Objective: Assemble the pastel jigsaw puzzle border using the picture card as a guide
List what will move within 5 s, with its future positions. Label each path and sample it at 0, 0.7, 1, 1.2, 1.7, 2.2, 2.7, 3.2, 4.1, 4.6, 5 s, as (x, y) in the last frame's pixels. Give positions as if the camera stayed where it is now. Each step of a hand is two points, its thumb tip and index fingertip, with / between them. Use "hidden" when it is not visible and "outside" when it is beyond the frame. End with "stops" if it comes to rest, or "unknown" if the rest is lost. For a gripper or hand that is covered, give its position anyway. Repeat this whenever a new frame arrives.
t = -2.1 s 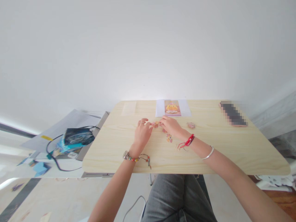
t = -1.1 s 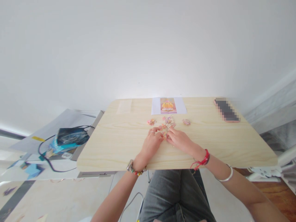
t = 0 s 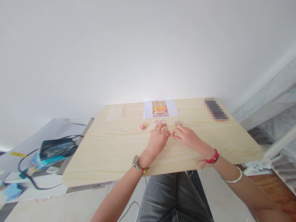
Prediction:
small pastel puzzle piece: (171, 134) (181, 128) hidden hidden hidden hidden hidden hidden hidden hidden hidden
small orange puzzle piece: hidden hidden hidden hidden (165, 142) (162, 140) (160, 139) (159, 138) hidden hidden hidden
left hand: (168, 134)/(169, 135) (161, 139)/(163, 136) (158, 149)/(162, 145) (159, 147)/(164, 145) (160, 143)/(163, 142) (159, 140)/(161, 140) (157, 140)/(158, 140) (155, 140)/(157, 139) (138, 129)/(139, 128) (150, 138)/(155, 133) (153, 140)/(155, 141)
right hand: (174, 136)/(174, 135) (182, 130)/(182, 132) (171, 149)/(171, 147) (167, 152)/(168, 149) (168, 141)/(167, 146) (167, 141)/(165, 142) (164, 141)/(162, 141) (162, 139)/(160, 140) (151, 126)/(152, 129) (158, 138)/(159, 139) (156, 140)/(157, 140)

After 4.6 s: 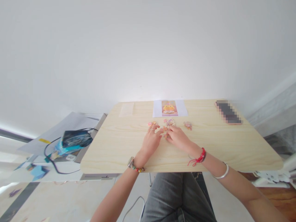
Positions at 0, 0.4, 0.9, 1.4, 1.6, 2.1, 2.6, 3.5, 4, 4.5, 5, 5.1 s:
small yellow-orange puzzle piece: hidden (164, 135) (165, 136) (161, 134) (154, 127) (151, 128) hidden hidden hidden hidden hidden hidden
small pink puzzle piece: hidden hidden hidden hidden hidden hidden hidden (165, 132) (191, 130) (190, 130) hidden hidden
left hand: (159, 135)/(164, 131) (161, 137)/(163, 139) (161, 136)/(162, 137) (157, 135)/(159, 135) (150, 128)/(152, 128) (146, 128)/(147, 130) (158, 131)/(160, 131) (163, 134)/(163, 133) (188, 130)/(188, 128) (180, 131)/(182, 129) (164, 137)/(166, 134) (166, 137)/(168, 134)
right hand: (166, 136)/(167, 137) (165, 138)/(166, 138) (168, 138)/(167, 138) (164, 134)/(163, 136) (156, 128)/(157, 129) (156, 127)/(157, 129) (163, 131)/(163, 132) (165, 134)/(166, 133) (190, 132)/(189, 131) (192, 131)/(191, 132) (173, 135)/(171, 133) (172, 135)/(171, 134)

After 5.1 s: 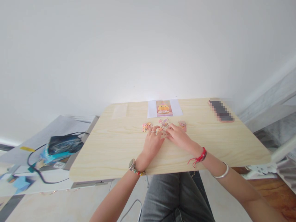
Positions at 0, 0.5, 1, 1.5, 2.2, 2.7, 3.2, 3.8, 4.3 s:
small pink puzzle piece: hidden hidden (167, 134) (167, 136) (184, 130) stops
left hand: (162, 138)/(163, 135) (161, 135)/(163, 132) (162, 135)/(164, 134) (162, 136)/(164, 136) (180, 129)/(180, 130) (172, 132)/(173, 131) (157, 141)/(158, 141) (157, 145)/(159, 145) (160, 145)/(160, 144)
right hand: (167, 136)/(167, 135) (168, 134)/(167, 134) (169, 132)/(167, 136) (170, 137)/(167, 135) (186, 132)/(183, 131) (187, 131)/(184, 132) (166, 143)/(166, 144) (161, 146)/(162, 147) (162, 146)/(162, 146)

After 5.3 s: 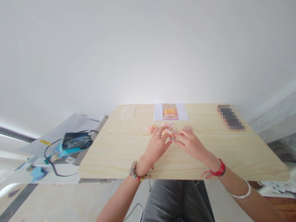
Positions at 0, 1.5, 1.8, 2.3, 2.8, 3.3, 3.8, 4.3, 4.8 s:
small pink puzzle piece: hidden hidden (171, 131) (174, 132) (177, 137) (193, 136) hidden hidden hidden
left hand: (170, 140)/(171, 138) (159, 141)/(160, 137) (164, 139)/(165, 134) (174, 133)/(174, 130) (175, 138)/(175, 136) (192, 135)/(190, 135) (161, 135)/(162, 131) (160, 133)/(162, 129) (168, 135)/(170, 135)
right hand: (176, 140)/(174, 139) (172, 133)/(172, 134) (173, 131)/(174, 133) (175, 132)/(172, 135) (178, 139)/(176, 136) (193, 137)/(192, 135) (182, 134)/(179, 132) (171, 130)/(170, 131) (174, 133)/(174, 137)

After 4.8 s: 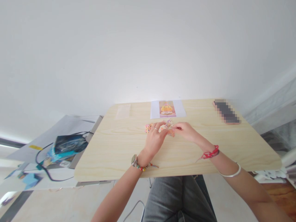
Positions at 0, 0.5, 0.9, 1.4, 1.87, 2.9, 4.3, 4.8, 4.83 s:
small orange puzzle piece: (172, 128) (157, 132) (148, 129) hidden hidden hidden hidden hidden hidden
left hand: (166, 132)/(168, 133) (155, 134)/(157, 135) (144, 130)/(146, 132) (153, 136)/(156, 134) (155, 136)/(157, 135) (165, 133)/(167, 132) (161, 135)/(164, 131) (166, 135)/(167, 133) (167, 135)/(168, 133)
right hand: (172, 130)/(172, 134) (160, 134)/(159, 134) (152, 130)/(153, 129) (165, 134)/(163, 135) (157, 134)/(159, 134) (172, 133)/(170, 132) (168, 133)/(168, 133) (171, 135)/(169, 132) (172, 135)/(170, 132)

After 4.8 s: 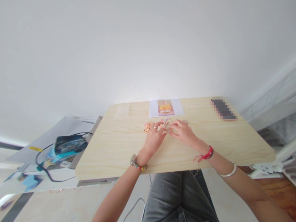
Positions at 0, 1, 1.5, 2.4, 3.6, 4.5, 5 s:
small pastel puzzle piece: hidden hidden hidden (166, 138) (174, 128) hidden hidden
left hand: (165, 133)/(167, 131) (159, 134)/(162, 131) (163, 131)/(165, 131) (164, 138)/(165, 139) (173, 130)/(173, 128) (155, 137)/(156, 133) (165, 136)/(167, 133)
right hand: (170, 133)/(169, 130) (170, 132)/(171, 131) (165, 132)/(167, 129) (167, 139)/(170, 136) (177, 129)/(177, 128) (173, 133)/(174, 132) (170, 134)/(172, 135)

